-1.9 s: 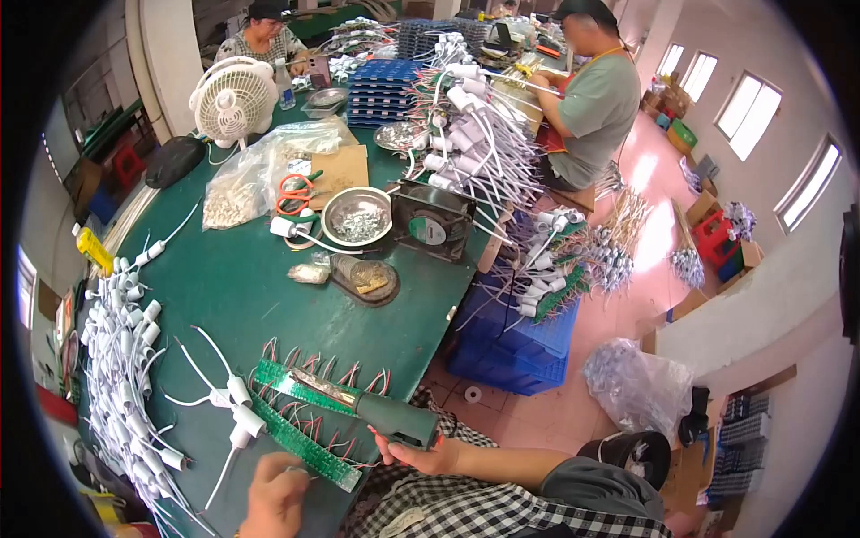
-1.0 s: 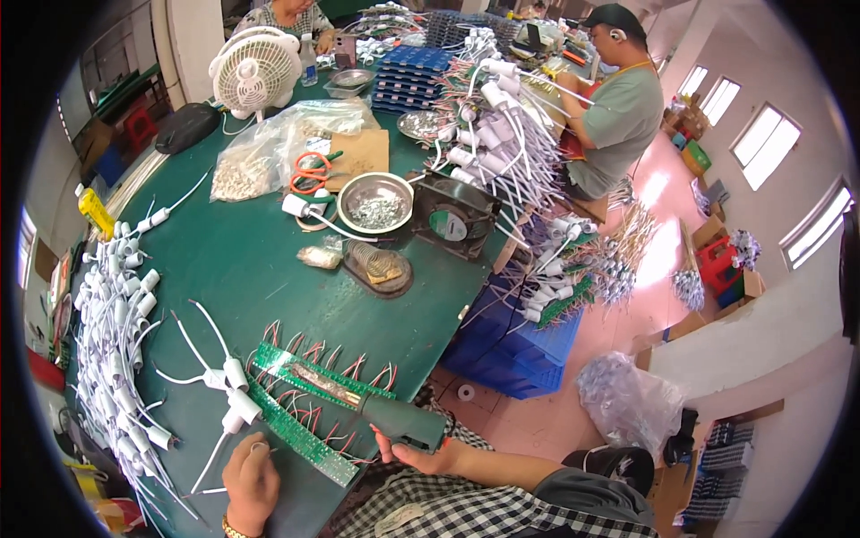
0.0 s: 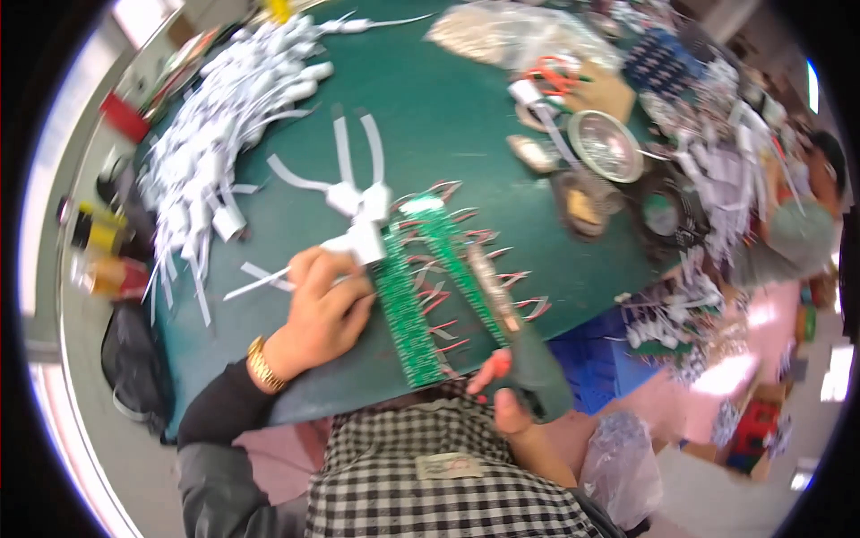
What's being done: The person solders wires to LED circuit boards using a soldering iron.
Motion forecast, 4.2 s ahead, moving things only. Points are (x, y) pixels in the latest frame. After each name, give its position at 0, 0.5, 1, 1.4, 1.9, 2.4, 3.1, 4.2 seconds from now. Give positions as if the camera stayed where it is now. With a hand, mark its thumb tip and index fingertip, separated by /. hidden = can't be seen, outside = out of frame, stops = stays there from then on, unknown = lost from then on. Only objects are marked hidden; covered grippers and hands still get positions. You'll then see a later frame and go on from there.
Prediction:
soldering gun with dark green handle: (524, 347) (516, 355) (475, 370) (476, 369) (474, 368) (500, 366) (477, 361) (538, 353)
right hand: (496, 391)/(488, 360) (492, 411)/(490, 365) (463, 429)/(458, 387) (461, 426)/(463, 392) (455, 430)/(461, 392) (471, 422)/(471, 389) (461, 421)/(459, 388) (510, 419)/(510, 370)

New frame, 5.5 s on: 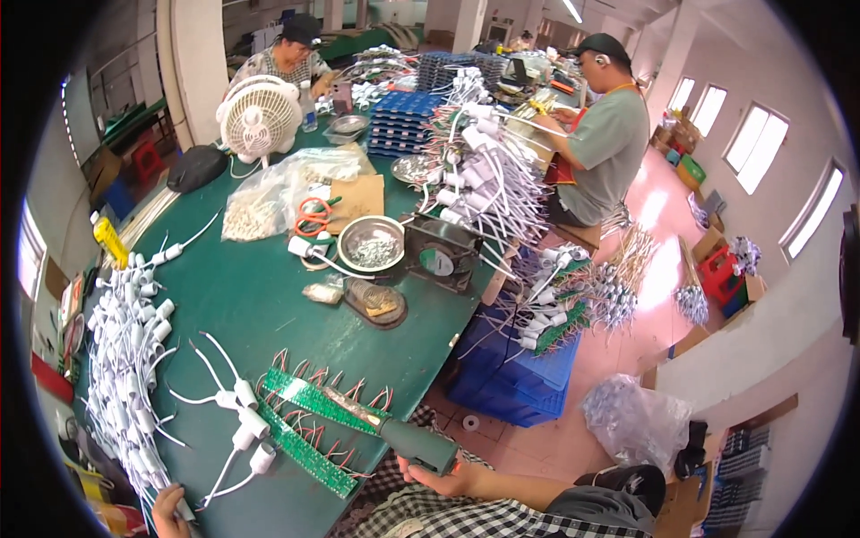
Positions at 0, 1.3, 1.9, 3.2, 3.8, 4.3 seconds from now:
soldering gun with dark green handle: (394, 432) (383, 441) (391, 439) (408, 451) (399, 463) (399, 461)
white tube end cap with cable: (181, 508) hidden hidden (282, 470) hidden hidden
left hand: (173, 511)/(176, 503) (273, 495)/(269, 480) (256, 491)/(247, 479) (286, 465)/(283, 464) (289, 460)/(283, 458) (284, 459)/(284, 456)
right hand: (407, 476)/(400, 464) (397, 486)/(399, 464) (400, 487)/(403, 459) (418, 498)/(406, 479) (416, 512)/(400, 488) (411, 508)/(406, 484)

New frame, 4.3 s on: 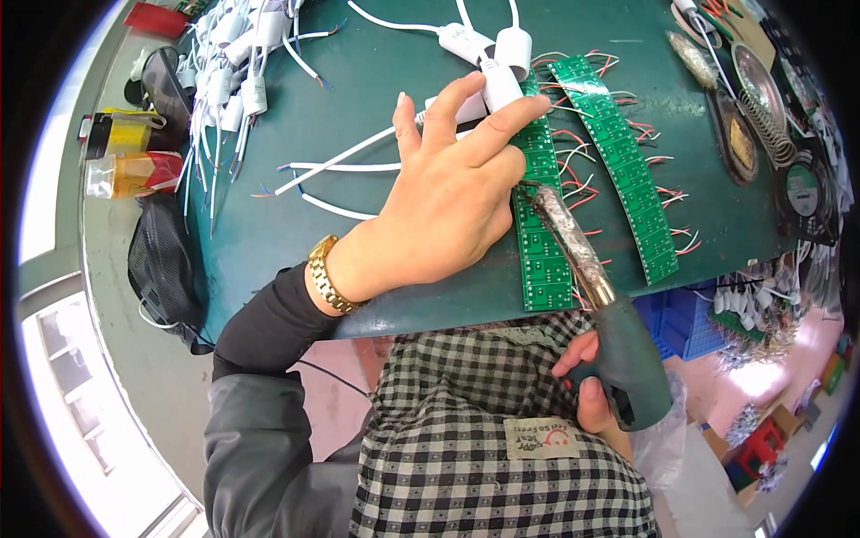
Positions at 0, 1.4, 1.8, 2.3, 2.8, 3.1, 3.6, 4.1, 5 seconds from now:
soldering gun with dark green handle: (614, 316) (655, 334) (649, 330) (624, 325) (608, 323) (635, 336) (641, 336) (645, 334) (671, 334)
white tube end cap with cable: hidden (470, 187) (472, 205) (478, 202) (483, 198) (485, 198) (485, 197) (457, 200) (482, 191)
left hand: (483, 182)/(494, 180) (482, 202)/(478, 202) (482, 205)/(481, 201) (482, 201)/(485, 194) (490, 196)/(484, 194) (485, 198)/(486, 193) (488, 195)/(488, 194) (413, 247)/(419, 210) (298, 44)/(300, 43)
right hand: (573, 384)/(585, 342) (613, 402)/(619, 347) (605, 393)/(606, 348) (588, 390)/(582, 353) (582, 387)/(586, 350) (570, 406)/(585, 357) (597, 400)/(600, 349) (607, 397)/(594, 357) (621, 388)/(646, 340)

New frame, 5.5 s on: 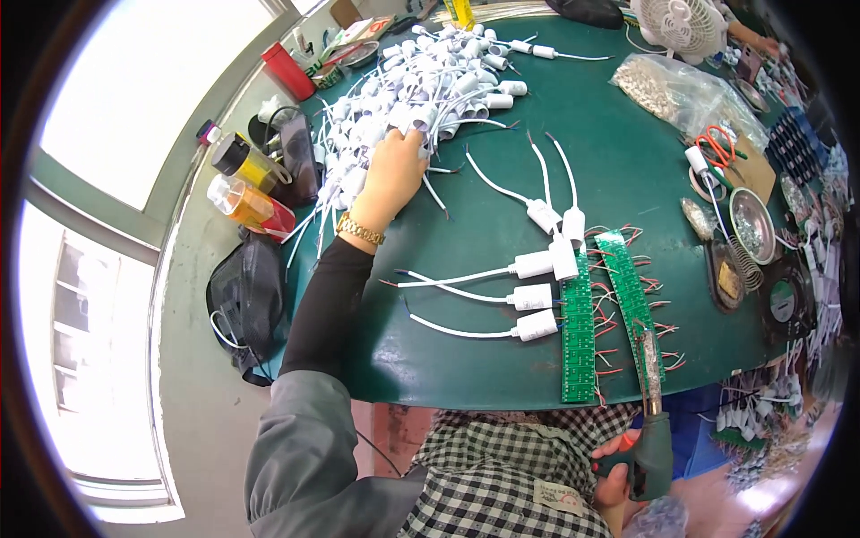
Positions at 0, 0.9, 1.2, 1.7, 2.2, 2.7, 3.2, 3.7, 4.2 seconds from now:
soldering gun with dark green handle: (654, 424) (647, 424) (643, 422) (650, 426) (642, 426) (643, 424) (621, 428) (621, 431) (646, 433)
white tube end cap with cable: (418, 126) (380, 153) (332, 124) (514, 366) (537, 362) (539, 347) (533, 347) stops
white tube end cap with cable: hidden (399, 214) (402, 243) stops
left hand: (417, 157)/(415, 144) (388, 148)/(386, 136) (315, 114)/(331, 110) (529, 368)/(534, 362) (539, 358)/(544, 348) (542, 340)/(545, 336) stops
right hand: (628, 466)/(642, 429) (610, 465)/(622, 432) (602, 457)/(613, 435) (611, 463)/(623, 435) (598, 461)/(597, 448) (596, 465)/(608, 434) (595, 469)/(591, 460) (591, 468)/(600, 444) (604, 466)/(605, 452)

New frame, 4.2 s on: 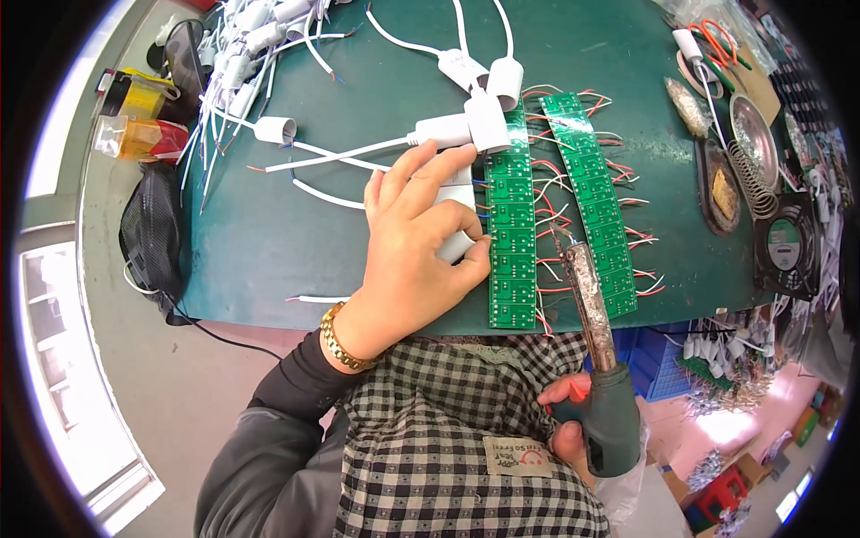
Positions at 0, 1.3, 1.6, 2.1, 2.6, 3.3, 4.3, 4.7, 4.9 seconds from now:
soldering gun with dark green handle: (609, 378) (580, 372) (577, 369) (600, 372) (594, 369) (623, 371) (645, 363) (630, 369) (629, 377)
white tube end cap with cable: (454, 246) (455, 253) (456, 252) (464, 249) (468, 250) (475, 250) (498, 193) stops
white tube end cap with cable: (275, 129) (275, 129) (275, 129) (275, 129) (275, 129) (275, 129) (281, 138) (236, 137) (335, 244)
right hand: (553, 415)/(556, 394) (541, 426)/(546, 389) (535, 421)/(545, 382) (557, 432)/(565, 378) (546, 417)/(546, 397) (571, 424)/(595, 367) (598, 410)/(619, 364) (570, 416)/(596, 369) (564, 423)/(597, 372)

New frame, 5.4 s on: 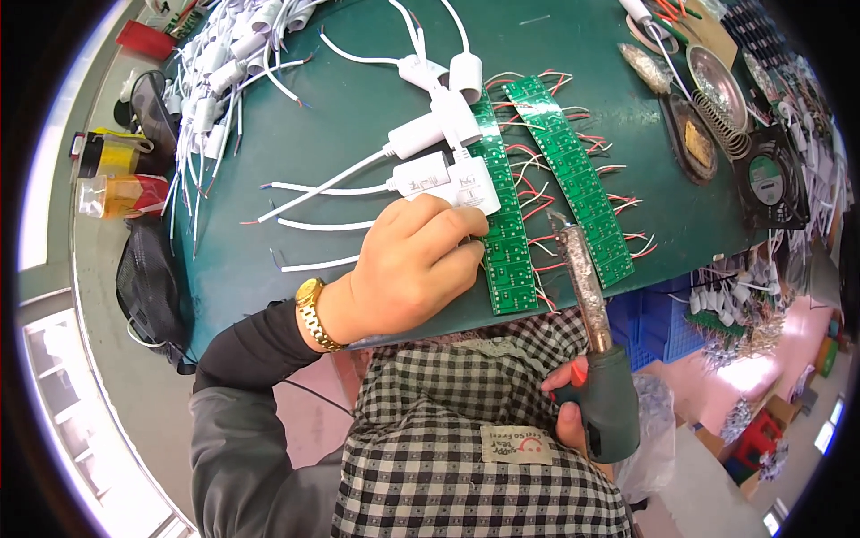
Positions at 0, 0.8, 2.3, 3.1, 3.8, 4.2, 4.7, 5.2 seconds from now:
soldering gun with dark green handle: (607, 360) (583, 369) (610, 374) (612, 369) (611, 368) (604, 358) (582, 366) (601, 375)

